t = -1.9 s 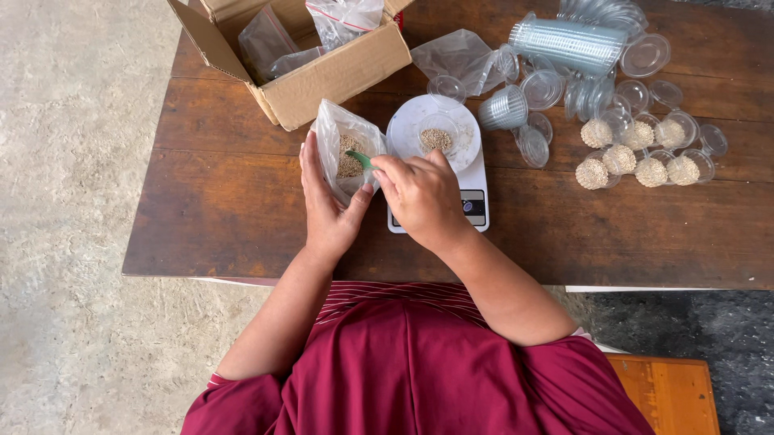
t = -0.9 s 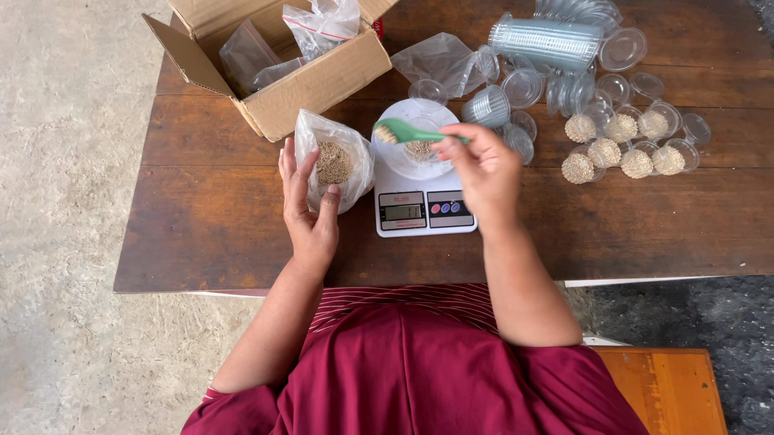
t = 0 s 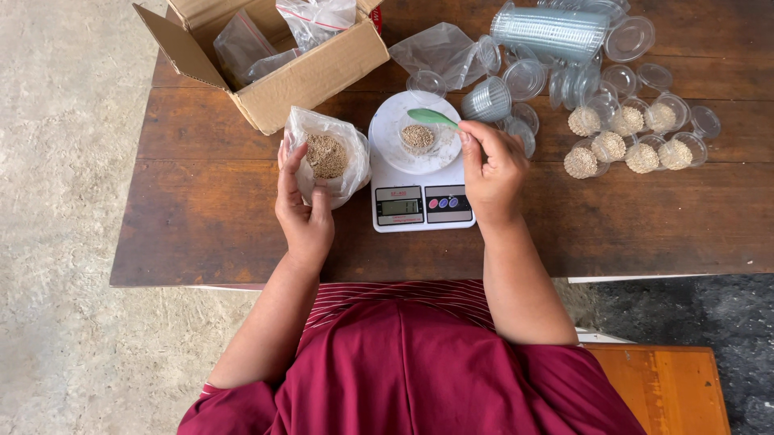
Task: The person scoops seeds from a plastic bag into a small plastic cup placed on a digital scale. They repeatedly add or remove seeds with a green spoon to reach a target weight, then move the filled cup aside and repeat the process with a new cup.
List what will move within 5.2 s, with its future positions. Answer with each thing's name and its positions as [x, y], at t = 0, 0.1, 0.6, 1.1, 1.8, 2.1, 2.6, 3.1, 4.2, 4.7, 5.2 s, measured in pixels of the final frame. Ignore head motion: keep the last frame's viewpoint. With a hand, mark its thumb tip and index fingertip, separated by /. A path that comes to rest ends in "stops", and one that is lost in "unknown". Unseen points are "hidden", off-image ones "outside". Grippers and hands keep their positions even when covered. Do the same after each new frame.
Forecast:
green plastic spoon: [438, 118] [437, 114] [345, 151] [351, 158] [388, 136] [454, 116] [440, 122] [442, 121] [324, 149] [347, 152] [439, 118]
right hand: [466, 130]/[460, 124] [465, 131]/[462, 123] [372, 163]/[358, 149] [371, 167]/[364, 155] [416, 148]/[411, 133] [480, 128]/[480, 114] [472, 130]/[464, 127] [468, 134]/[465, 125] [339, 156]/[331, 145] [371, 153]/[362, 144] [467, 127]/[464, 115]

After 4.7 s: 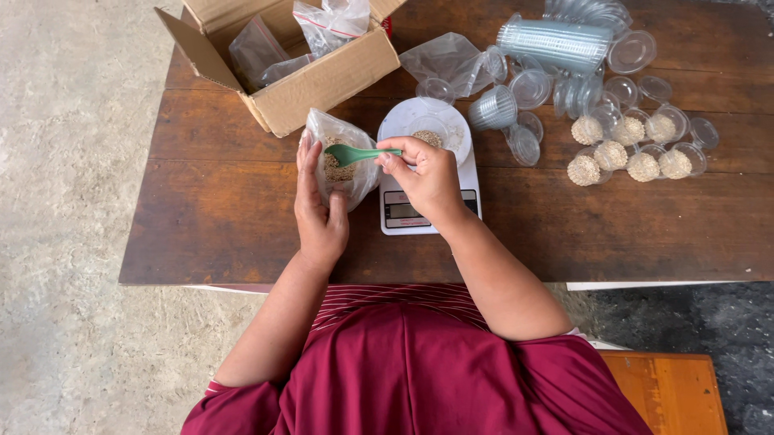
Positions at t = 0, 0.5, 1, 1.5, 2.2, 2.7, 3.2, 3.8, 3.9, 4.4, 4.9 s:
green plastic spoon: [359, 153] [449, 122] [446, 124] [352, 154] [356, 161] [403, 139] [454, 128] [452, 127] [450, 124] [446, 124] [361, 154]
right hand: [382, 155]/[374, 146] [476, 132]/[474, 119] [473, 134]/[468, 128] [375, 164]/[366, 152] [378, 166]/[373, 157] [432, 145]/[429, 134] [476, 138]/[474, 128] [479, 137]/[473, 130] [479, 134]/[473, 129] [475, 138]/[470, 129] [387, 163]/[379, 151]

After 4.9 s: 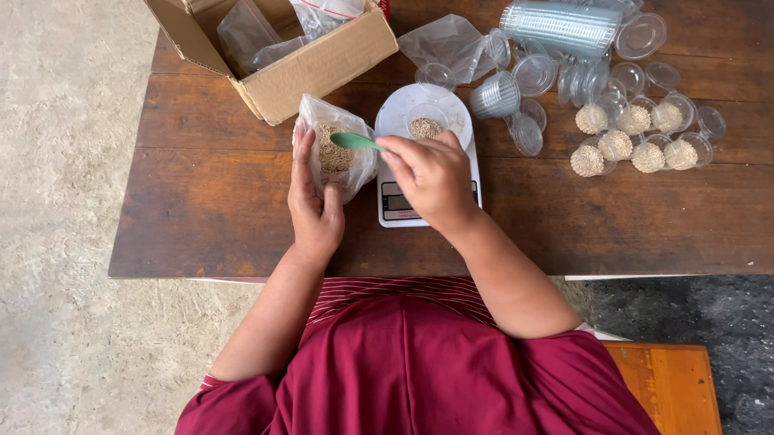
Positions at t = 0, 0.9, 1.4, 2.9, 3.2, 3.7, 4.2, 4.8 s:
green plastic spoon: [359, 143] [359, 149] [432, 115] [453, 111] [450, 107] [391, 136] [343, 152] [365, 153]
left hand: [330, 179]/[312, 131] [332, 179]/[314, 131] [331, 180]/[312, 132] [332, 177]/[313, 130] [331, 177]/[313, 130] [332, 178]/[315, 131] [336, 178]/[320, 133] [349, 175]/[340, 126]
right hand: [387, 153]/[378, 140] [382, 153]/[375, 146] [464, 122]/[461, 110] [485, 123]/[479, 115] [479, 126]/[471, 120] [425, 142]/[417, 129] [360, 153]/[355, 147] [386, 150]/[379, 142]

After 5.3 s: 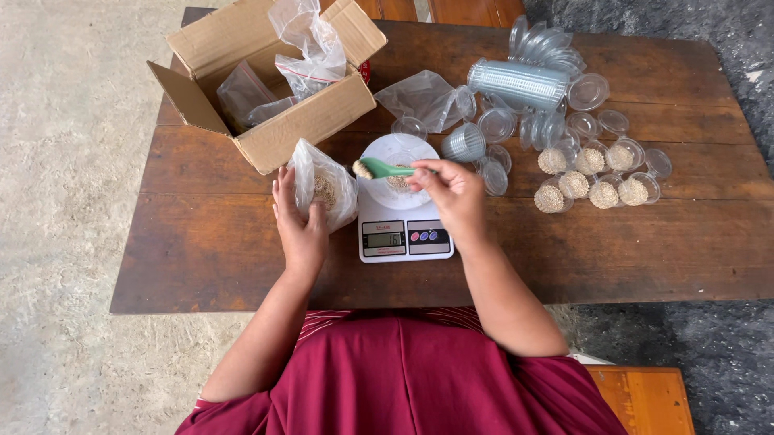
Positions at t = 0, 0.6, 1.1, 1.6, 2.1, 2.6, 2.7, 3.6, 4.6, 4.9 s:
green plastic spoon: [389, 170] [428, 162] [423, 164] [423, 165] [423, 165] [424, 165] [423, 166] [422, 167] [417, 164] [415, 163]
left hand: [317, 204]/[293, 170] [295, 187]/[299, 178] [295, 188]/[296, 178] [316, 198]/[318, 176] [304, 196]/[295, 152] [295, 196]/[308, 157] [307, 193]/[321, 176] [337, 206]/[338, 198] [325, 214]/[302, 182] [327, 215]/[306, 179]
right hand: [415, 173]/[412, 163] [455, 164]/[453, 157] [447, 169]/[446, 161] [448, 168]/[446, 162] [449, 169]/[446, 162] [448, 168]/[445, 163] [447, 170]/[445, 164] [448, 169]/[444, 164] [442, 174]/[437, 172] [438, 175]/[434, 171]

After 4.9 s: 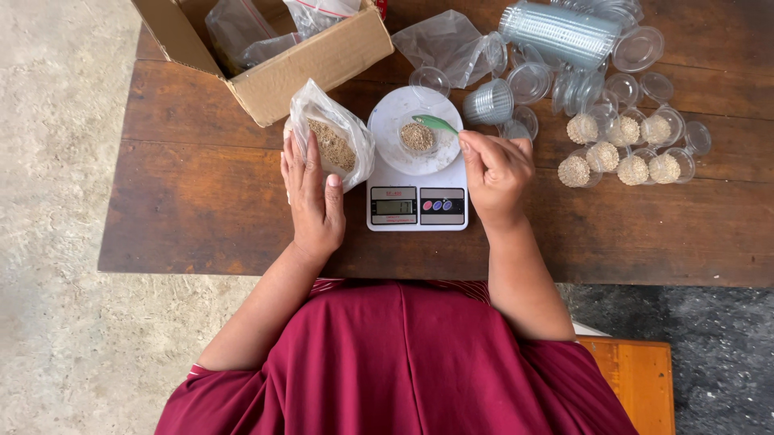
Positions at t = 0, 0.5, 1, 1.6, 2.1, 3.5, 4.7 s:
green plastic spoon: [439, 123] [359, 125] [345, 138] [359, 145] [429, 121] [433, 132] [344, 144]
left hand: [334, 178]/[312, 134] [339, 178]/[305, 138] [354, 182]/[320, 138] [357, 183]/[321, 137] [340, 177]/[300, 135] [332, 174]/[289, 135] [344, 181]/[304, 139]
right hand: [465, 139]/[461, 134] [385, 135]/[372, 134] [374, 150]/[363, 149] [385, 143]/[377, 145] [467, 122]/[461, 113] [461, 142]/[453, 139] [364, 135]/[363, 142]

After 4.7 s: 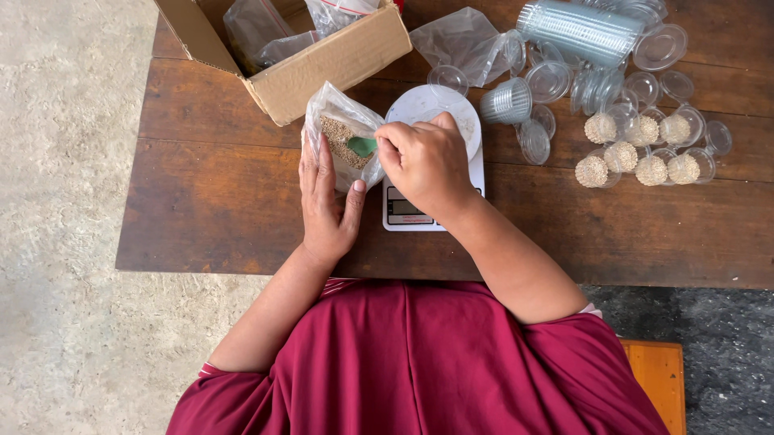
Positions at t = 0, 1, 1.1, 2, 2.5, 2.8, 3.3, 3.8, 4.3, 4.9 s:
green plastic spoon: [364, 145] [426, 124] [452, 120] [459, 122] [402, 133] [346, 126] [343, 131] [378, 131] [464, 122] [460, 123]
right hand: [385, 136]/[384, 143] [465, 118]/[457, 111] [492, 115]/[483, 107] [486, 143]/[478, 137] [439, 131]/[434, 126] [373, 129]/[363, 123] [366, 125]/[360, 124] [412, 122]/[403, 118] [497, 124]/[490, 119] [488, 135]/[483, 129]

